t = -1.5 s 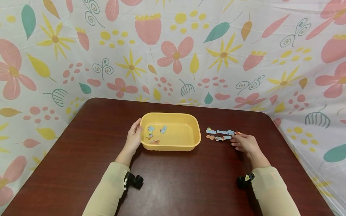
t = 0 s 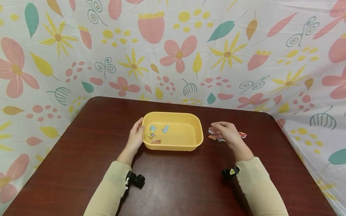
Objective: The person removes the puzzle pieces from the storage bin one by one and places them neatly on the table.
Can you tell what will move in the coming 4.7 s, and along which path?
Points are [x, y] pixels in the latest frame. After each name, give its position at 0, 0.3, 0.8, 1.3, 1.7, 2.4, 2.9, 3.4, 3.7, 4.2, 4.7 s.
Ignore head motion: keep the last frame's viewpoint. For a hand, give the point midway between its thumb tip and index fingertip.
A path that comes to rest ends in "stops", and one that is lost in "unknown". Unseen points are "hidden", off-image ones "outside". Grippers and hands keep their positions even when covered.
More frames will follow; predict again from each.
long blue and yellow puzzle piece: [152, 131] [152, 131] [152, 131] [152, 131] [152, 131] [152, 131] [152, 131] [154, 131] [154, 130] [157, 130] [165, 127]
right hand: [217, 124] [209, 120] [194, 118] [177, 121] [164, 122] [157, 129] [157, 130] [160, 129] [162, 127] [165, 125] [173, 122]

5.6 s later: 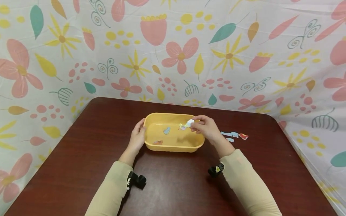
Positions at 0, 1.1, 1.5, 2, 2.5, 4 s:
long blue and yellow puzzle piece: [187, 125] [208, 128] [218, 130] [230, 133] [238, 137] [242, 142]
right hand: [197, 121] [218, 125] [229, 127] [242, 131] [251, 134] [255, 136]

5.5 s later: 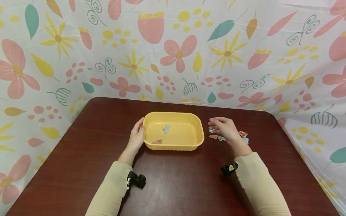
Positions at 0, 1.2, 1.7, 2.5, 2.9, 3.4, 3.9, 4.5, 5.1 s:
small light blue puzzle piece: [166, 129] [166, 129] [166, 129] [166, 130] [170, 127] [179, 123] [186, 122] [200, 124] [213, 130]
right hand: [216, 119] [178, 122] [173, 124] [174, 129] [179, 127] [188, 123] [196, 121] [210, 123] [222, 129]

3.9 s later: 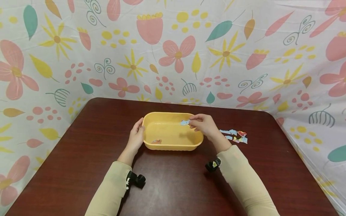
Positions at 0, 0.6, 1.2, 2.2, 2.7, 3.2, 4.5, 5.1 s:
small light blue puzzle piece: [185, 122] [199, 124] [212, 129] [222, 136] [222, 139] [217, 142] stops
right hand: [195, 121] [209, 123] [221, 128] [232, 135] [232, 138] [227, 141] [213, 127] [197, 123]

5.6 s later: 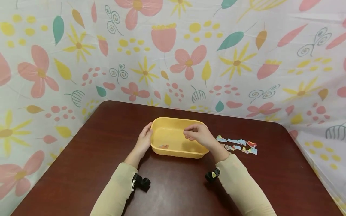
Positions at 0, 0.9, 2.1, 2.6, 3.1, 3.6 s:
orange-pink puzzle piece: [164, 146] [164, 146] [163, 146] [168, 144] [183, 136] [199, 133]
right hand: [189, 131] [171, 139] [172, 147] [175, 143] [191, 135] [209, 131]

